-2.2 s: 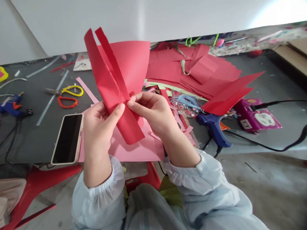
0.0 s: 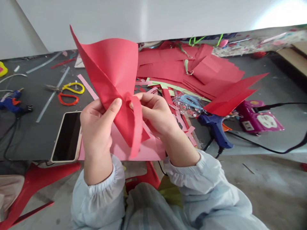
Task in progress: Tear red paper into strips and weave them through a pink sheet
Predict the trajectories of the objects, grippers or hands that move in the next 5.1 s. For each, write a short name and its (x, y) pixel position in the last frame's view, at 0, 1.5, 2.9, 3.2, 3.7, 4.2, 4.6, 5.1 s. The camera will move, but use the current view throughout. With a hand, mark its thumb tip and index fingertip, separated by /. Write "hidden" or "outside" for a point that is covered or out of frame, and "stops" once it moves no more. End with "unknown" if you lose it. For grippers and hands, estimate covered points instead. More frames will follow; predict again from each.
red paper sheet: (115, 83) (118, 69) (107, 65) (103, 64) (102, 62) (96, 62) (94, 59) (89, 60)
red paper strip: (138, 125) (143, 112) (135, 114) (143, 114) (133, 114) (140, 117) (136, 116) (140, 119)
left hand: (123, 98)/(119, 102) (128, 100)/(126, 103) (125, 97)/(119, 105) (126, 95)/(118, 104) (123, 96)/(115, 105) (117, 96)/(112, 102) (116, 96)/(112, 103) (114, 95)/(109, 106)
right hand: (127, 107)/(129, 104) (133, 99)/(134, 102) (131, 104)/(132, 103) (133, 106)/(134, 103) (129, 106)/(131, 105) (130, 106)/(129, 105) (129, 108)/(130, 107) (128, 108)/(128, 108)

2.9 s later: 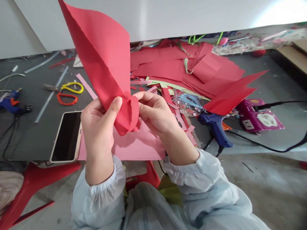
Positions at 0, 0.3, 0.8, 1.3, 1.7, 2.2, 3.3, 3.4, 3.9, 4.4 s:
red paper sheet: (106, 64) (102, 62) (100, 61) (95, 61) (92, 58) (87, 59) (82, 57) (83, 55) (78, 53) (75, 52)
red paper strip: (135, 114) (143, 114) (132, 114) (140, 116) (135, 115) (140, 118) (141, 118) (135, 120) (140, 117) (144, 119)
left hand: (125, 96)/(119, 104) (125, 94)/(117, 104) (123, 95)/(115, 105) (117, 96)/(111, 102) (115, 95)/(111, 103) (114, 94)/(108, 105) (111, 95)/(106, 105) (112, 95)/(106, 106) (110, 92)/(106, 103) (107, 92)/(104, 95)
right hand: (130, 103)/(132, 103) (132, 105)/(134, 103) (129, 105)/(130, 105) (130, 106)/(129, 105) (128, 108)/(129, 107) (128, 108)/(128, 107) (126, 110)/(127, 110) (126, 111)/(129, 110) (128, 108)/(130, 107) (129, 107)/(128, 106)

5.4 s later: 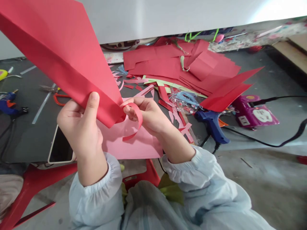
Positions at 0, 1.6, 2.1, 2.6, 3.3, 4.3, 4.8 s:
red paper sheet: (63, 52) (67, 58) (95, 73) (125, 91) stops
red paper strip: (139, 118) (141, 111) (163, 97) (167, 93) (150, 101) (155, 95) (127, 127)
left hand: (98, 92)/(98, 109) (94, 90)/(93, 97) (107, 91)/(100, 93) (103, 94)/(94, 88) (146, 114)/(138, 118) (137, 108)/(134, 113) (134, 109)/(133, 113)
right hand: (122, 114)/(125, 111) (129, 97)/(131, 103) (155, 79)/(154, 90) (166, 78)/(169, 83) (166, 82)/(167, 83) (142, 92)/(151, 54) (129, 107)/(135, 75)

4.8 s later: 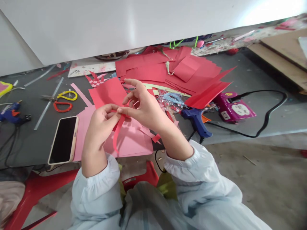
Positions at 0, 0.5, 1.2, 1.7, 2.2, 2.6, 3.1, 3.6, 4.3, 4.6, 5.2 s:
red paper strip: (118, 128) (129, 108) (127, 113) (127, 107) (125, 106) (126, 107) (126, 107) (126, 108) (128, 104) (130, 103) (133, 103)
left hand: (123, 111)/(123, 115) (126, 109)/(126, 114) (122, 104)/(124, 117) (124, 113)/(122, 111) (123, 109)/(120, 114) (124, 110)/(120, 115) (124, 110)/(122, 114) (123, 110)/(123, 115) (115, 110)/(115, 115) (115, 110)/(115, 115) (119, 109)/(118, 114)
right hand: (118, 109)/(122, 83) (130, 97)/(128, 78) (131, 102)/(130, 83) (135, 96)/(133, 82) (131, 101)/(132, 84) (132, 104)/(129, 86) (131, 104)/(130, 86) (132, 105)/(130, 87) (141, 97)/(142, 81) (144, 96)/(144, 79) (149, 94)/(150, 84)

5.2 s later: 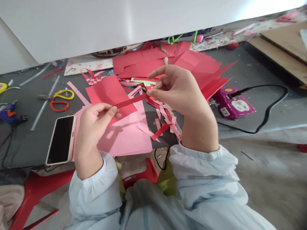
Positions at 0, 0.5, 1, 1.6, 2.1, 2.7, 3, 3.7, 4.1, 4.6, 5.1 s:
red paper sheet: (110, 95) (110, 95) (108, 102) (107, 103) (75, 90) (89, 106) (96, 106) (109, 123) (114, 127) (111, 128) (107, 126)
red paper strip: (131, 101) (143, 83) (138, 91) (141, 110) (146, 97) hidden hidden (142, 103) stops
left hand: (116, 108)/(115, 113) (97, 108)/(98, 112) (101, 113)/(97, 122) (101, 113)/(99, 122) (80, 104)/(82, 112) (90, 100)/(90, 112) (110, 109)/(108, 121) (112, 141)/(107, 135) (107, 152)/(105, 139) (94, 156)/(104, 149) (92, 155)/(103, 150)
right hand: (146, 91)/(148, 81) (160, 83)/(160, 76) (153, 83)/(150, 80) (146, 108)/(146, 108) (150, 99)/(149, 101) (131, 101)/(128, 95) (121, 121)/(112, 110) (139, 126)/(131, 128) (150, 128)/(142, 132) (137, 134)/(136, 136) (114, 144)/(113, 148)

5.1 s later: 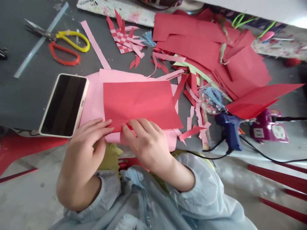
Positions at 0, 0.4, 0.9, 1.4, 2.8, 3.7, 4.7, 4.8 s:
left hand: (102, 135)/(115, 131) (86, 140)/(106, 135) (98, 144)/(124, 133) (100, 146)/(122, 131) (91, 149)/(112, 136) (97, 147)/(117, 137) (101, 148)/(119, 135) (104, 148)/(123, 136)
right hand: (132, 129)/(127, 132) (129, 129)/(125, 130) (127, 125)/(128, 130) (123, 125)/(130, 128) (125, 125)/(132, 129) (127, 124)/(133, 129) (130, 125)/(137, 131) (130, 126)/(138, 131)

